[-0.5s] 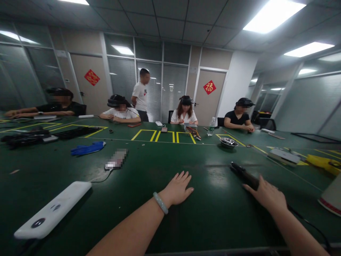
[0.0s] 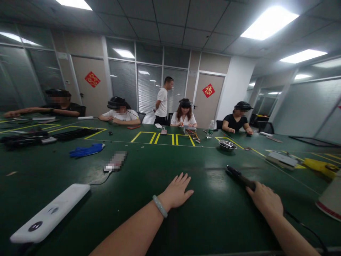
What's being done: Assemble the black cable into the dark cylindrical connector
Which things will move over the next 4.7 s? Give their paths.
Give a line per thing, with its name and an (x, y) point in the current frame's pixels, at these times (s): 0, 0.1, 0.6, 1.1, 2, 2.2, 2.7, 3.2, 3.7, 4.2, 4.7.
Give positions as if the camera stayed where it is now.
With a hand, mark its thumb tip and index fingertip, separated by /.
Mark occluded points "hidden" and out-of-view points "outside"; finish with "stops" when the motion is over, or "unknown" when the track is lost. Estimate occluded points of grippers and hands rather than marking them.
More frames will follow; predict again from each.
dark cylindrical electric screwdriver: (250, 186) (241, 186) (173, 185) (174, 184) (175, 182) stops
black cable: (306, 228) (300, 227) (220, 202) (219, 202) (217, 229) (219, 226) (222, 226) stops
left hand: (194, 191)/(192, 178) (194, 189)/(193, 174) (190, 180)/(195, 171) (200, 200)/(202, 183) (199, 187)/(199, 184) stops
right hand: (248, 187)/(252, 186) (241, 187)/(244, 184) (183, 192)/(182, 183) (220, 208)/(221, 201) (202, 191)/(203, 191) (201, 186)/(204, 186) (207, 184)/(207, 184) (205, 188)/(204, 188) (205, 189)/(204, 188) (205, 188)/(204, 188) (204, 185)/(203, 187)

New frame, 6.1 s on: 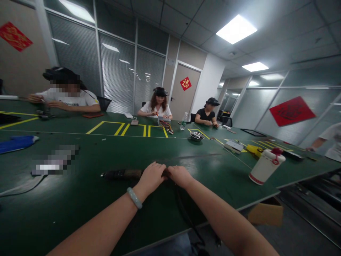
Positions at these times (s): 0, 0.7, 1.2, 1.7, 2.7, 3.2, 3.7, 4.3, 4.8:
dark cylindrical electric screwdriver: (135, 174) (209, 172) (206, 171) (206, 171) (191, 166) (125, 187) (128, 186) (131, 183) (131, 181)
black cable: (182, 208) (212, 212) (230, 202) (230, 202) (224, 195) (182, 192) (179, 190) (193, 208) (174, 211)
left hand: (166, 176)/(166, 170) (150, 187)/(151, 172) (151, 188)/(154, 173) (151, 193)/(158, 176) (154, 184)/(156, 167) (153, 175)/(157, 162) (157, 186)/(161, 169) (161, 186)/(163, 178) (164, 181)/(163, 177)
right hand: (169, 173)/(169, 172) (230, 191)/(229, 196) (145, 188)/(150, 163) (137, 193)/(134, 176) (190, 170)/(194, 166) (142, 193)/(141, 179) (171, 194)/(174, 186) (180, 192)/(186, 191) (167, 183)/(166, 184)

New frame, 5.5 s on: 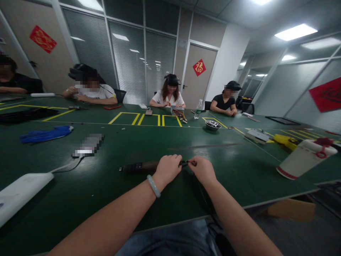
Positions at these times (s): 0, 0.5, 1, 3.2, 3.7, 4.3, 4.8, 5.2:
dark cylindrical electric screwdriver: (151, 166) (151, 167) (151, 167) (231, 157) (231, 156) (177, 163) (153, 165) (150, 165)
black cable: (202, 197) (203, 197) (203, 197) (257, 193) (259, 188) (220, 182) (217, 182) (204, 196)

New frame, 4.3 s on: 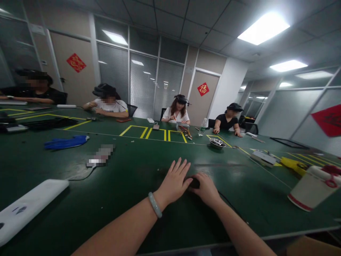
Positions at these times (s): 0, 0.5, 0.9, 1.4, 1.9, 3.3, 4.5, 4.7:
dark cylindrical electric screwdriver: (184, 180) (162, 180) stops
black cable: (228, 204) (226, 203) (214, 219) (204, 220) (208, 215) stops
left hand: (192, 180)/(192, 164) (188, 180)/(188, 169) (187, 187)/(189, 183) (189, 186)/(188, 182) (189, 182)/(187, 181) stops
right hand: (191, 187)/(192, 178) (185, 194)/(187, 175) (200, 202)/(201, 207) (190, 189)/(188, 194) (194, 180)/(195, 182) (194, 182)/(195, 182) (192, 182)/(192, 181) (192, 181)/(192, 181)

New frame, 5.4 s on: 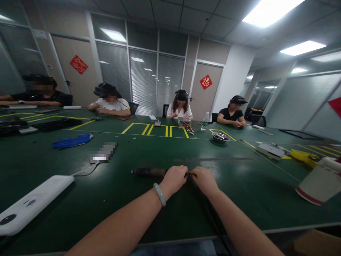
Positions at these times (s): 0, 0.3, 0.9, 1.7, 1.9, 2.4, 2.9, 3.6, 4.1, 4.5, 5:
dark cylindrical electric screwdriver: (160, 173) (159, 173) (222, 172) (237, 173) (237, 173) (234, 170) (219, 167) (155, 169) (158, 170) (155, 169) (158, 170)
black cable: (209, 210) (208, 210) (244, 212) (275, 213) (275, 213) (275, 213) (260, 210) (208, 196) (214, 205) (173, 206) (195, 201)
left hand: (187, 176)/(186, 175) (186, 176)/(188, 173) (188, 182)/(190, 166) (179, 186)/(187, 174) (181, 184)/(186, 173) unknown
right hand: (193, 175)/(190, 175) (192, 173)/(189, 174) (251, 189)/(249, 192) (165, 181)/(159, 176) (169, 180)/(164, 173) (230, 170)/(243, 173) (219, 170)/(225, 172) (177, 176)/(173, 165) (200, 193)/(204, 195) (177, 170)/(177, 169) (188, 171)/(189, 172)

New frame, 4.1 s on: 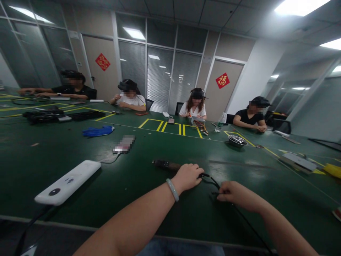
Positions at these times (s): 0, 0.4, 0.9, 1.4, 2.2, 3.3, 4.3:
dark cylindrical electric screwdriver: (177, 168) (174, 166) (177, 167) (176, 167) (181, 167) (180, 167) (257, 180)
black cable: (240, 213) (200, 207) (220, 206) (219, 204) (228, 212) (232, 216) (285, 224)
left hand: (204, 179)/(203, 173) (198, 178)/(196, 175) (204, 177)/(199, 172) (203, 177)/(200, 172) (204, 175)/(202, 173) (203, 176)/(203, 170) (199, 178)/(198, 167)
right hand: (219, 197)/(222, 199) (195, 170)/(194, 169) (206, 172)/(206, 173) (207, 174)/(208, 175) (207, 176)/(207, 176) (206, 174)/(203, 173) (260, 187)/(270, 184)

